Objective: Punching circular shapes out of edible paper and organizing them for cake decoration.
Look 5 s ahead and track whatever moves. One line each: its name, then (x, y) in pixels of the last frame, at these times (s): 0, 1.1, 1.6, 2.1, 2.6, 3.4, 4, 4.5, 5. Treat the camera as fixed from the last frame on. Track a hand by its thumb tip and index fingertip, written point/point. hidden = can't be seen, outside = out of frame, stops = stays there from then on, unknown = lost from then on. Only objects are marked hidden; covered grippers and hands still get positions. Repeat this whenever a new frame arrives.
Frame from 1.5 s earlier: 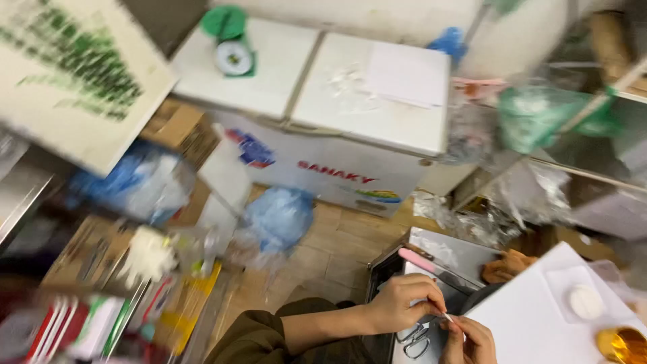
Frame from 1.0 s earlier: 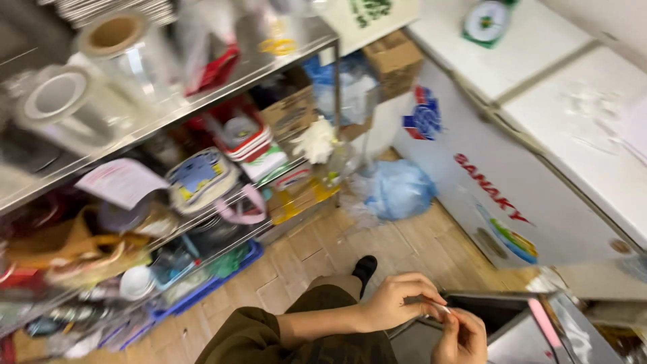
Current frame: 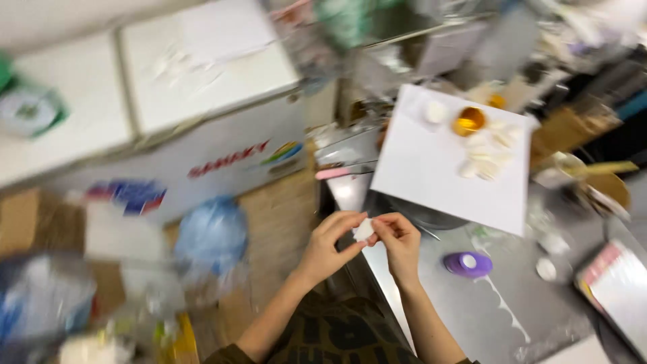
purple circle punch: (468, 264) (468, 264) (468, 264) (489, 290) (466, 302) (465, 301) (461, 301) (474, 305) (467, 302)
white edible paper strip: (566, 356) (566, 356) outside outside outside (530, 341) (526, 335) (520, 338) (536, 336)
left hand: (364, 243)/(364, 215) (480, 203)/(485, 196) outside (484, 298)/(501, 280) (491, 300)/(491, 288) (492, 282)/(482, 283) (482, 277)/(473, 283) (495, 286)/(496, 272) (492, 277)/(489, 270)
right hand: (376, 223)/(374, 223) outside outside outside (481, 348)/(502, 348) (457, 325)/(469, 321) (451, 324)/(461, 320) (457, 341)/(458, 337) (466, 335)/(478, 336)

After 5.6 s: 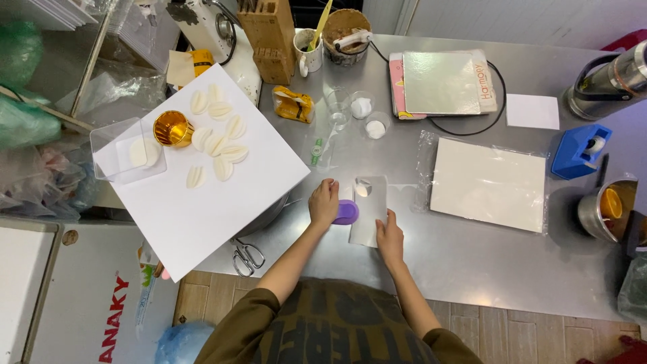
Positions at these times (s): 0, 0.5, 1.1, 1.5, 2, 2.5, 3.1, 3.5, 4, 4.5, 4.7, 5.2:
purple circle punch: (345, 212) (344, 212) (344, 212) (341, 213) (339, 214) (341, 206) (339, 205) (338, 213) (339, 211) (338, 208) (340, 213) (335, 235)
white edible paper strip: (368, 211) (370, 214) (371, 209) (366, 210) (357, 213) (358, 211) (357, 212) (359, 204) (351, 196) (352, 193) (362, 190) (392, 218)
left hand: (336, 184)/(332, 182) (337, 184)/(333, 183) (337, 183)/(333, 184) (334, 182)/(330, 184) (332, 183)/(327, 180) (333, 179)/(328, 174) (330, 185)/(331, 192) (336, 188)/(328, 184) (332, 187)/(328, 183) (329, 186)/(325, 172) (338, 185)/(325, 167) (388, 211)/(389, 216)
right hand: (378, 220)/(385, 210) (380, 218)/(384, 209) (383, 217)/(388, 209) (378, 217)/(384, 208) (355, 221)/(363, 209) (356, 219)/(362, 207) (356, 217)/(361, 208) (367, 225)/(372, 214) (360, 214)/(366, 206) (360, 212)/(366, 202) (377, 208)/(383, 197) (402, 208)/(392, 192)

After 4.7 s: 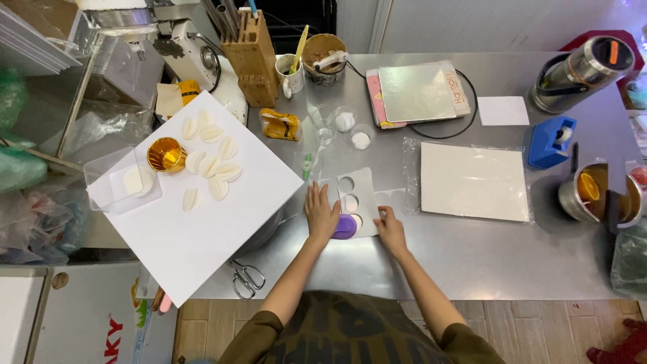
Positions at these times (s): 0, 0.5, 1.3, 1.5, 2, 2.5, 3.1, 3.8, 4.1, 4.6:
purple circle punch: (343, 226) (344, 247) (344, 247) (344, 247) (347, 232) (344, 230) stops
white edible paper strip: (359, 203) (395, 226) (377, 216) (388, 221) (372, 220) (365, 220) (354, 227) (357, 241) stops
left hand: (337, 200)/(322, 184) (389, 220)/(390, 225) (358, 202)/(372, 200) (335, 189)/(344, 185) (339, 205)/(335, 202) (333, 203)/(330, 200) (329, 204)/(328, 202) (325, 207)/(325, 207) (333, 204)/(327, 206) (328, 208)/(330, 218)
right hand: (375, 219)/(380, 208) (404, 216)/(393, 200) (385, 237)/(381, 233) (391, 239)/(391, 237) (376, 236)/(383, 235) (367, 236)/(374, 234) (348, 243)/(351, 242) (356, 258)/(360, 260) (357, 261)/(361, 262) (356, 263)/(361, 266)

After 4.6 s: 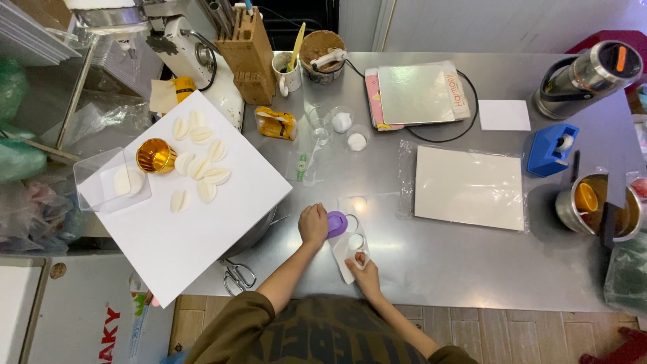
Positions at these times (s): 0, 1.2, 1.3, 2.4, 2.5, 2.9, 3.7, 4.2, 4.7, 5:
purple circle punch: (335, 223) (330, 224) (330, 223) (329, 222) (329, 221) (330, 221) (330, 222) (325, 230) (320, 233) (306, 228)
white edible paper strip: (350, 242) (342, 227) (342, 226) (345, 221) (343, 218) (328, 206) (331, 204) (373, 206) (377, 209) (377, 209)
left hand: (321, 204)/(323, 214) (317, 204)/(316, 206) (319, 204)/(316, 206) (316, 202)/(317, 202) (316, 203)/(317, 202) (320, 203)/(315, 205) (315, 202)/(319, 206) (311, 213)/(308, 206) (317, 228)/(310, 221) (301, 223)/(292, 216)
right hand: (347, 260)/(351, 263) (332, 243)/(343, 230) (332, 243)/(342, 230) (346, 249)/(348, 249) (343, 241)/(351, 238) (333, 234)/(342, 229) (334, 234)/(345, 229) (371, 235)/(382, 231) (398, 242)/(417, 243) (409, 251)/(422, 246)

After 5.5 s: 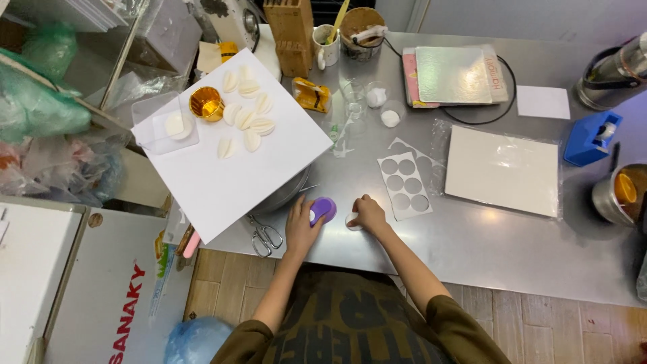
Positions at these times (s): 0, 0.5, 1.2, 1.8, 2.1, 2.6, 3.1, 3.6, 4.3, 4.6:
white edible paper strip: (404, 185) (404, 185) (404, 185) (417, 189) (421, 193) (430, 206) (459, 228) (429, 230) (244, 359) outside
stack of punched paper circles: (353, 219) (346, 231) (161, 120) (184, 130) (194, 134) (194, 134) (194, 134) hidden hidden hidden
single punched paper circle: hidden hidden hidden (351, 213) (351, 213) (362, 210) (371, 206) (318, 170) (230, 109) (230, 109)
left hand: (323, 218)/(312, 201) (330, 240)/(326, 227) (153, 116)/(147, 105) (187, 135)/(179, 122) (308, 258)/(306, 247) (362, 208)/(364, 207) (378, 211)/(374, 199) (193, 135)/(187, 119) outside/(199, 314) outside
right hand: (349, 226)/(355, 211) (348, 236)/(353, 228) (249, 204)/(252, 188) (408, 201)/(420, 198) (423, 214)/(450, 213) (439, 227)/(443, 225) (479, 241)/(484, 237) (443, 232)/(447, 225) (236, 350)/(229, 341) outside

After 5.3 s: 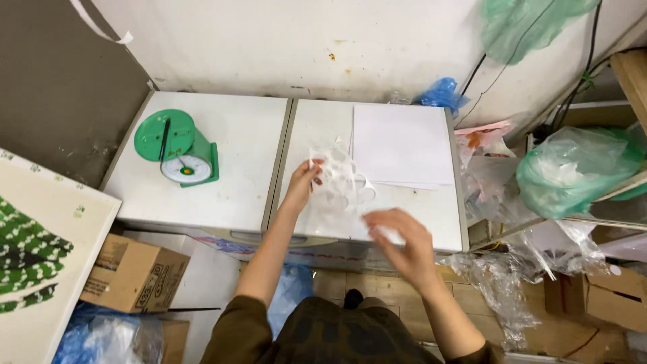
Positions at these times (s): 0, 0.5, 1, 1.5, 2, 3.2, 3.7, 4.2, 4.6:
white edible paper strip: (334, 192) (322, 182) (322, 182) hidden hidden hidden hidden hidden hidden
left hand: (318, 166)/(323, 165) (349, 164)/(340, 144) (469, 358)/(488, 342) outside outside outside outside outside outside
right hand: (368, 232)/(365, 222) outside/(429, 351) outside outside outside outside outside stops

